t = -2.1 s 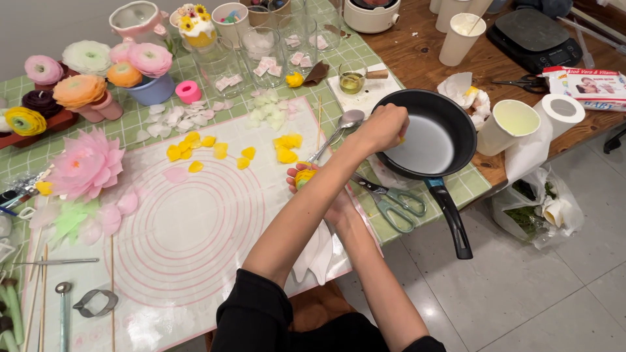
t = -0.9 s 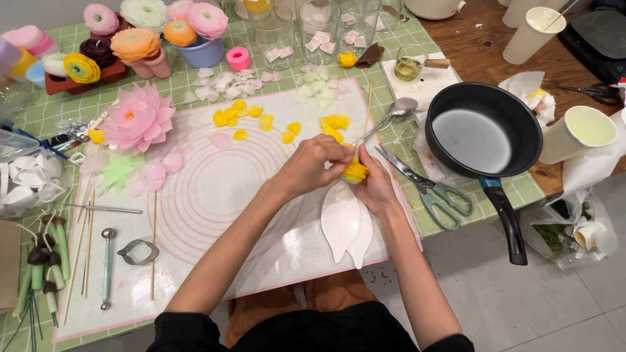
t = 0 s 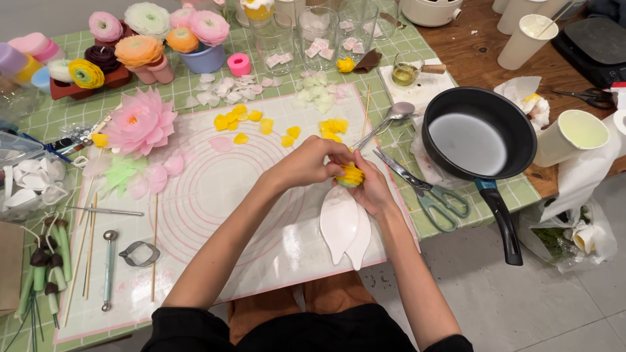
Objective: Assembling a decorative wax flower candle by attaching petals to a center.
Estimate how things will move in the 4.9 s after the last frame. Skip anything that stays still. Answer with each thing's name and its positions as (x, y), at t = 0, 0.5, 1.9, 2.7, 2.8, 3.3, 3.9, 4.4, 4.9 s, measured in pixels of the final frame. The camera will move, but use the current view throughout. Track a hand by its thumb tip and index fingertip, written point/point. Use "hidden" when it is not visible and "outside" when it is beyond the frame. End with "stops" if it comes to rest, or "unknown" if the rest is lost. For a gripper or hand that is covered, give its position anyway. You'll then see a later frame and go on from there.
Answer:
yellow wax flower candle with green center: (350, 176) (350, 174) (354, 176) (353, 172) (353, 171) (358, 167) stops
left hand: (339, 169)/(350, 160) (331, 168)/(349, 161) (347, 161)/(352, 164) (354, 157)/(354, 153) (353, 157)/(355, 154) (357, 139)/(352, 134) (358, 143)/(353, 141) (362, 149)/(356, 146) (362, 146)/(357, 145)
right hand: (359, 150)/(337, 155) (362, 149)/(341, 155) (361, 151)/(344, 156) (360, 156)/(346, 150) (359, 156)/(347, 152) (364, 153)/(345, 147) (369, 151)/(352, 146) stops

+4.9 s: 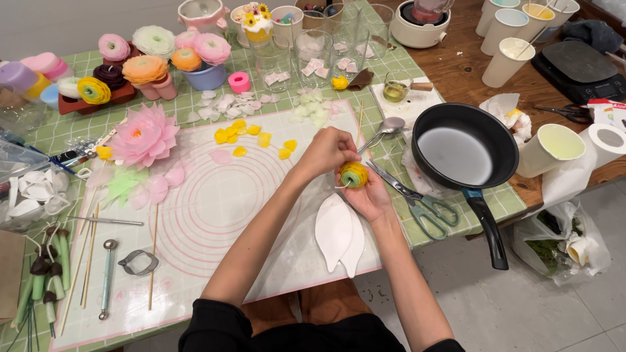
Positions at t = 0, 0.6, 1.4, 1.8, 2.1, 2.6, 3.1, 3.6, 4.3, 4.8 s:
yellow wax flower candle with green center: (353, 175) (348, 166) (337, 164) (339, 161) (339, 160) (338, 161) (337, 162) (336, 164) (338, 162) (337, 172)
left hand: (356, 156)/(351, 155) (351, 180)/(348, 144) (333, 175)/(337, 144) (338, 175)/(343, 146) (341, 173)/(344, 148) (338, 173)/(342, 148) (337, 176)/(341, 150) (334, 177)/(340, 151) (334, 172)/(341, 151) (329, 169)/(338, 157)

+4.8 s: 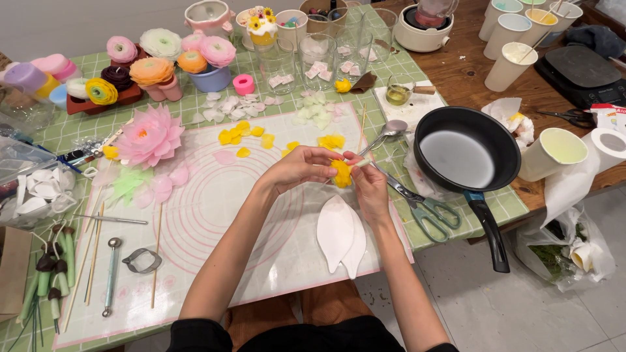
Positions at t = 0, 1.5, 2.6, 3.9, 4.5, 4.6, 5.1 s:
yellow wax flower candle with green center: (340, 173) (334, 170) (345, 163) (350, 158) (361, 159) (365, 160) (373, 157)
left hand: (333, 171)/(341, 158) (323, 147)/(343, 159) (327, 149)/(344, 152) (345, 158)/(344, 146) (362, 155)/(350, 155) (363, 153)/(351, 153) (340, 150)/(337, 147)
right hand: (355, 168)/(348, 162) (350, 168)/(339, 155) (362, 163)/(353, 154) (367, 161)/(358, 153) (371, 161)/(358, 152) (373, 162)/(360, 153) (378, 160)/(365, 154)

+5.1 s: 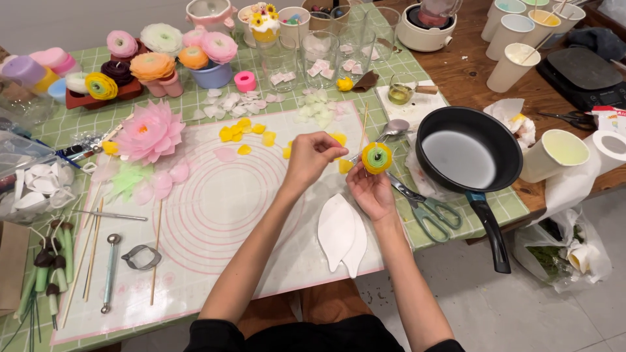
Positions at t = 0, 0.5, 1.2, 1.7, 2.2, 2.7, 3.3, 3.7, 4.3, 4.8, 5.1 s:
yellow wax flower candle with green center: (377, 157) (376, 156) (377, 157) (382, 157) (381, 160) (395, 156) (395, 157) (401, 159) (381, 160) (364, 174) (361, 176)
left hand: (344, 150)/(341, 148) (370, 162)/(369, 156) (416, 184)/(417, 174) (361, 144)/(360, 139) (374, 145)/(372, 141) (362, 153)/(368, 142) (382, 158)/(378, 153) (351, 110)/(349, 124) (367, 156)/(371, 150) (352, 170)/(355, 163) (350, 168)/(354, 165)
right hand: (381, 161)/(368, 154) (376, 162)/(368, 153) (390, 163)/(372, 151) (385, 159)/(376, 147) (384, 161)/(375, 149) (396, 160)/(392, 147) (395, 162)/(388, 146) (401, 162)/(398, 145) (382, 164)/(372, 150) (374, 162)/(359, 161) (369, 163)/(353, 163)

